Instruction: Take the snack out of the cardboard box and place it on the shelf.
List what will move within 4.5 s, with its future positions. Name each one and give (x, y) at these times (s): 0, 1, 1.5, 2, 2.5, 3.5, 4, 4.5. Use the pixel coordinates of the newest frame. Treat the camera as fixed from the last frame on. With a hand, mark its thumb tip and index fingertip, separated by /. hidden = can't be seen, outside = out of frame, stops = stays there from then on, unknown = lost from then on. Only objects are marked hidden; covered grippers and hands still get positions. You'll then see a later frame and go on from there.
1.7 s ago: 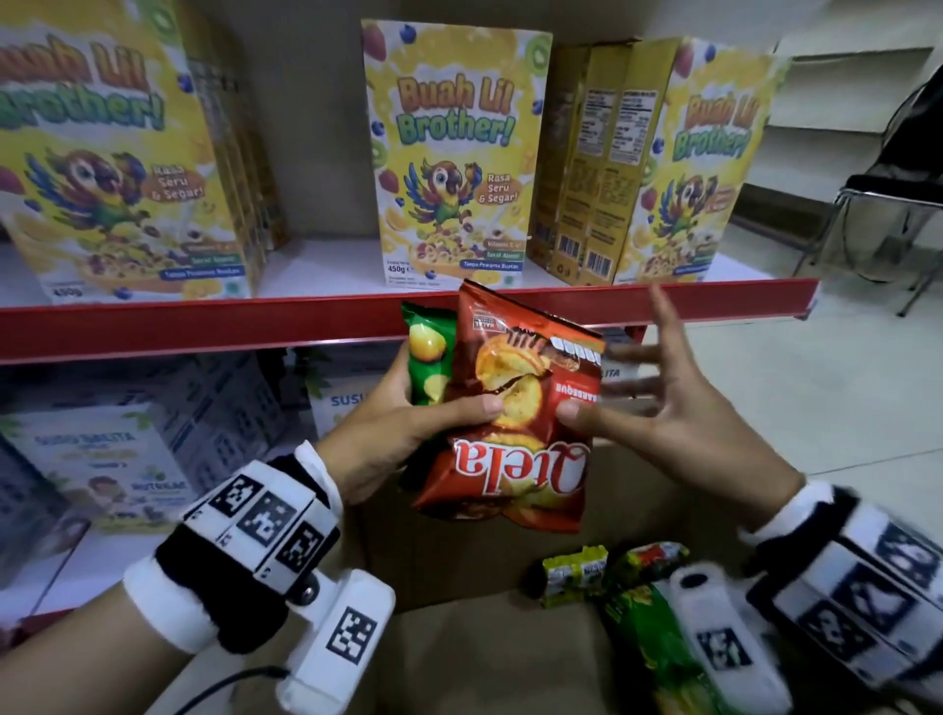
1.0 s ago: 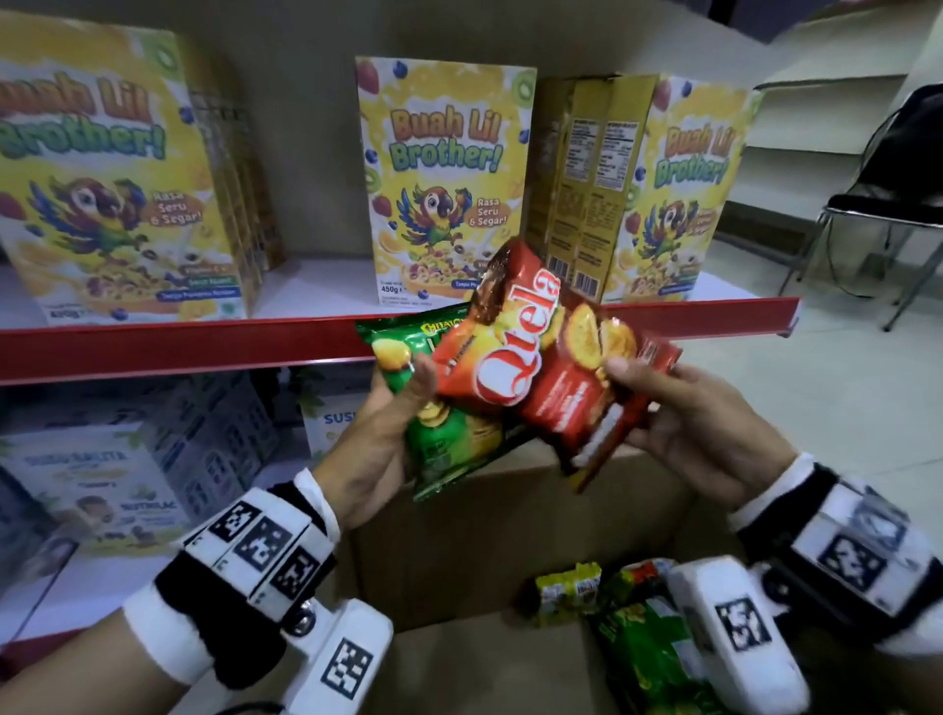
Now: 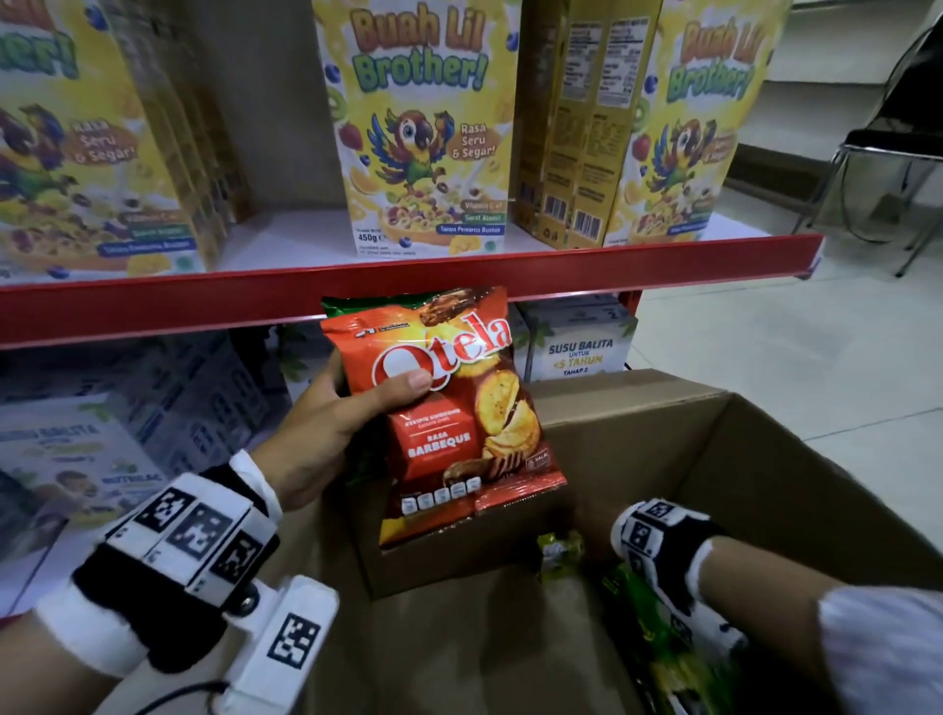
red Qtela chip bag: (449, 413) (443, 418) (444, 422) (444, 363) (413, 152) outside hidden hidden
green Chitato Lite bag: (358, 307) (354, 452) (371, 453) (349, 330) (292, 12) outside hidden hidden
yellow Sukro snack packet: (561, 553) (641, 332) (508, 393) (564, 345) (552, 85) hidden hidden hidden
left hand: (426, 393)/(412, 332) (428, 382)/(407, 331) (443, 376)/(421, 337) (470, 337)/(408, 260) (429, 109)/(338, 41) outside unknown
right hand: (579, 556)/(564, 521) (653, 317)/(653, 324) (536, 407)/(514, 368) (577, 370)/(566, 308) (549, 156)/(520, 100) unknown

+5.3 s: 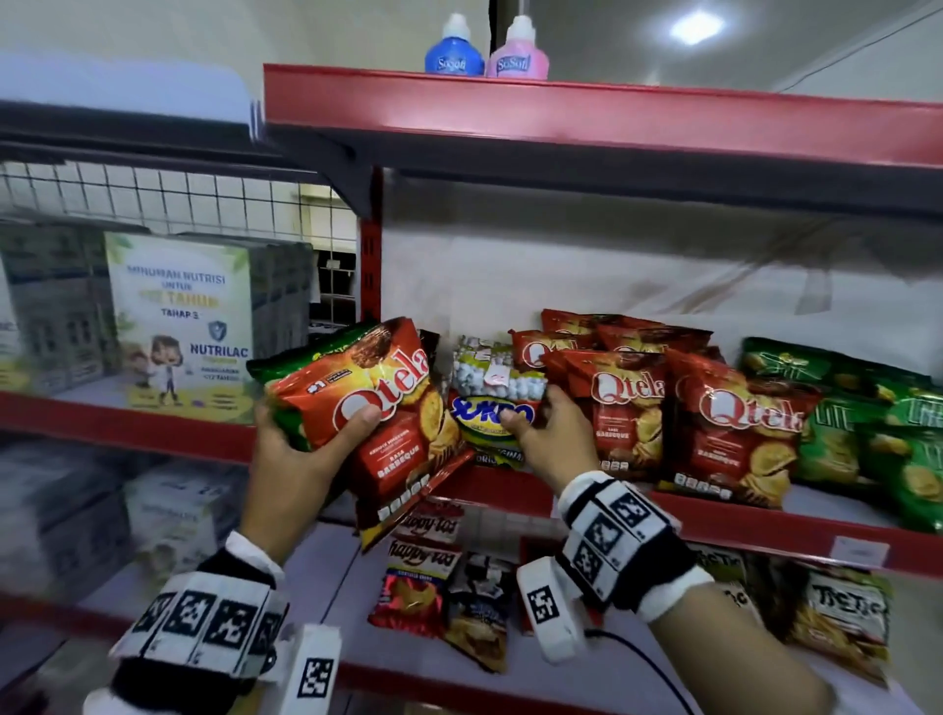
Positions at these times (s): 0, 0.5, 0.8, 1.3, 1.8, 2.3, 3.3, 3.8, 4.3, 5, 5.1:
red Qtela chip bag: (380, 423) (367, 430) (427, 422) (577, 382) (624, 415) (619, 417) (591, 409) stops
green Chitato Lite bag: (295, 376) (281, 375) (344, 366) (426, 400) (418, 386) (409, 397) (733, 465) outside (883, 464) (903, 466) (903, 466)
yellow Sukro snack packet: (497, 413) (477, 424) (493, 422) stops
left hand: (367, 420)/(313, 371) (343, 422)/(304, 375) (405, 414)/(362, 368) (428, 386)/(402, 374) (432, 375)/(399, 360) (426, 389)/(397, 372) (748, 478)/(715, 430) (822, 515)/(805, 488) (792, 526)/(793, 510) (804, 553)/(807, 546) (792, 592)/(799, 592)
right hand: (500, 408)/(528, 388) (477, 435)/(505, 422) (531, 369)/(534, 365) (578, 404)/(618, 367) (617, 439)/(675, 409) (608, 438)/(664, 410) (794, 485)/(794, 399) outside (908, 458)/(931, 444) outside outside

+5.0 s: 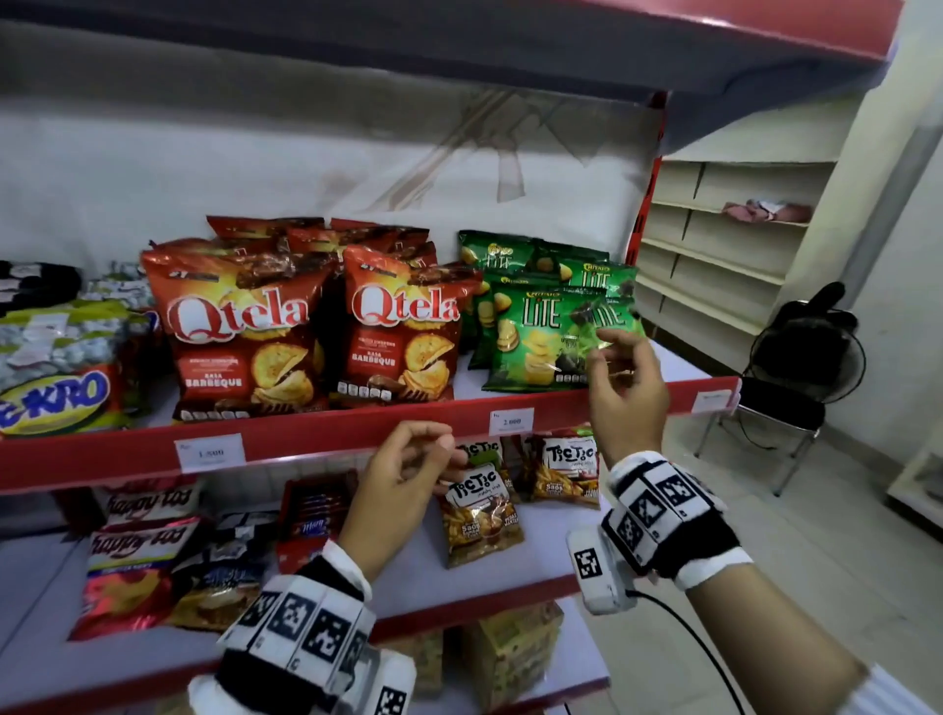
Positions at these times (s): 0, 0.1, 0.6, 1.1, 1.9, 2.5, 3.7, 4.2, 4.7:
left hand: (446, 443)/(452, 435) (452, 480)/(457, 479) (456, 638)/(461, 633) outside outside outside outside outside outside
right hand: (596, 349)/(599, 334) (569, 406)/(567, 402) (507, 617)/(506, 619) outside outside outside outside unknown

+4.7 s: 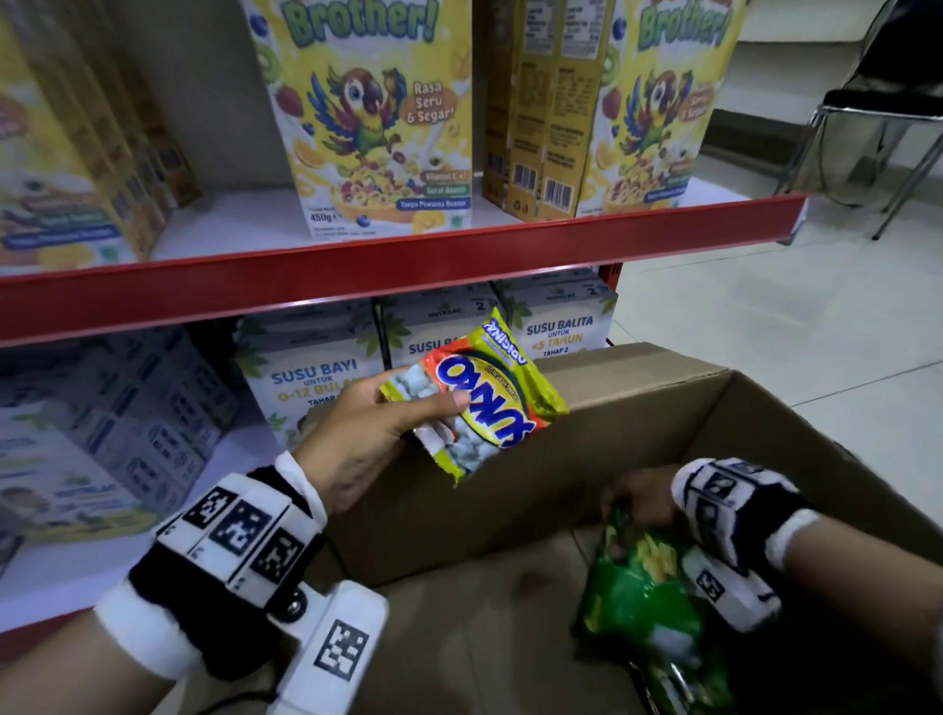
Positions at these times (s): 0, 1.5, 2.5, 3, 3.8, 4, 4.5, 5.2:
yellow Sukro snack packet: (474, 395) (416, 355) (447, 353) (456, 349) (443, 344) (394, 318) stops
green Chitato Lite bag: (641, 590) (556, 366) (537, 366) (527, 368) (520, 354) (477, 332) (464, 338) (465, 313)
green Chitato Lite bag: (685, 686) (685, 686) (685, 686) (684, 655) (609, 533) (677, 423) (629, 277) (622, 349)
left hand: (468, 409)/(465, 395) (422, 359)/(434, 337) (539, 381)/(509, 324) (520, 382)/(515, 341) (513, 366)/(498, 318) (482, 336)/(452, 290) (488, 329)/(480, 291) (486, 340)/(458, 278)
right hand: (616, 554)/(606, 531) (597, 365)/(566, 326) (601, 384)/(575, 334) (641, 583)/(620, 564) (649, 470)/(645, 467) (715, 366)/(702, 369) (712, 302)/(722, 174) (609, 388)/(628, 258)

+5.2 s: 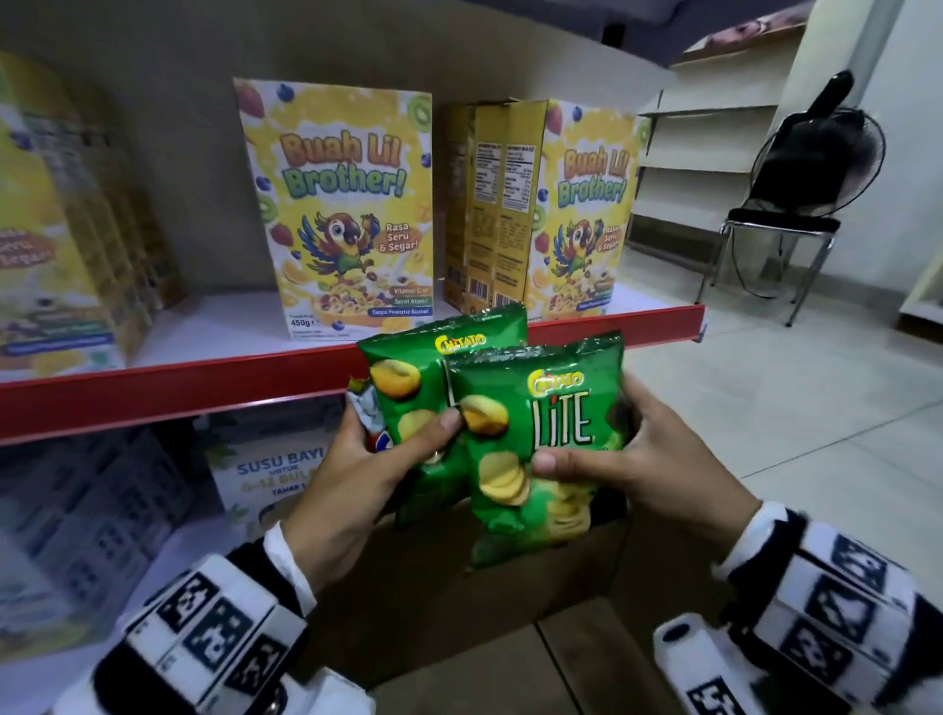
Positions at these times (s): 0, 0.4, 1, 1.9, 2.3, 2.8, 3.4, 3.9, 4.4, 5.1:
yellow Sukro snack packet: (368, 416) (374, 408) (393, 411) (348, 170) outside hidden hidden hidden hidden hidden
green Chitato Lite bag: (427, 405) (422, 387) (449, 404) (407, 235) outside hidden hidden hidden outside outside
green Chitato Lite bag: (542, 447) (524, 468) (564, 449) (537, 270) outside hidden outside outside outside outside
left hand: (443, 435)/(421, 379) (432, 411)/(420, 370) (414, 370)/(444, 371) (428, 165)/(430, 187) outside unknown
right hand: (545, 475)/(557, 365) (547, 443)/(525, 412) (583, 415)/(551, 393) (549, 143)/(529, 169) outside unknown

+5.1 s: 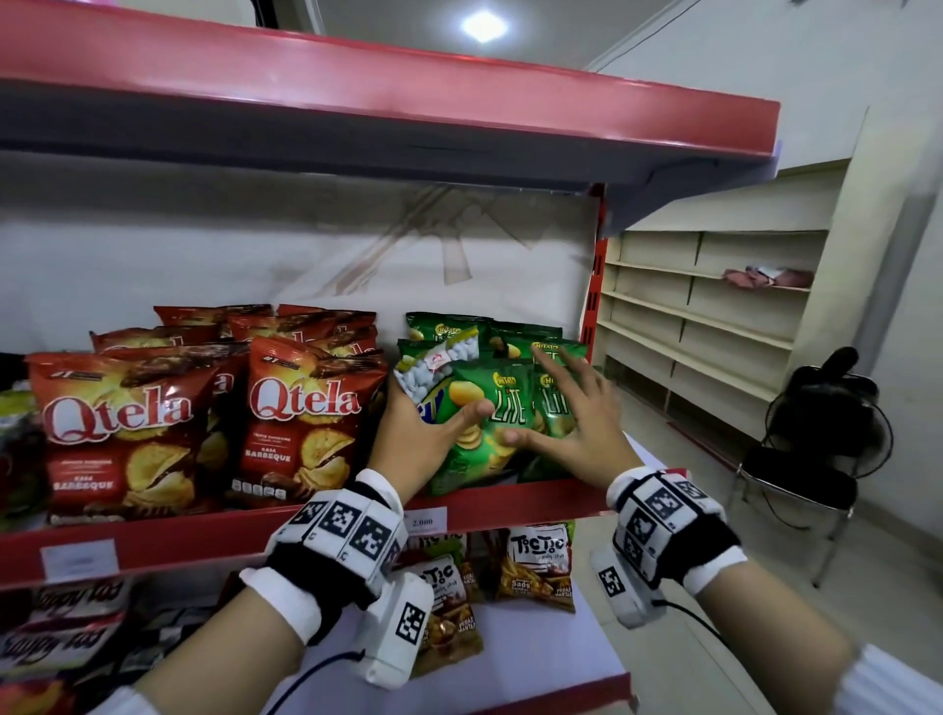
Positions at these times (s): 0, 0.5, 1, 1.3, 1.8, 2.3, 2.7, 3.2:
yellow Sukro snack packet: (435, 376) (419, 364) (382, 371) (366, 396) (209, 405) outside outside outside
green Chitato Lite bag: (486, 423) (485, 422) (471, 412) (473, 423) (414, 424) (414, 424) (414, 424) hidden
left hand: (492, 403)/(440, 352) (433, 379)/(393, 351) (395, 396)/(361, 369) (382, 414)/(335, 373) (202, 421)/(191, 376) outside outside outside
right hand: (511, 439)/(531, 351) (474, 423)/(491, 360) (465, 419)/(486, 365) (465, 424)/(492, 356) (279, 354)/(311, 281) outside outside outside

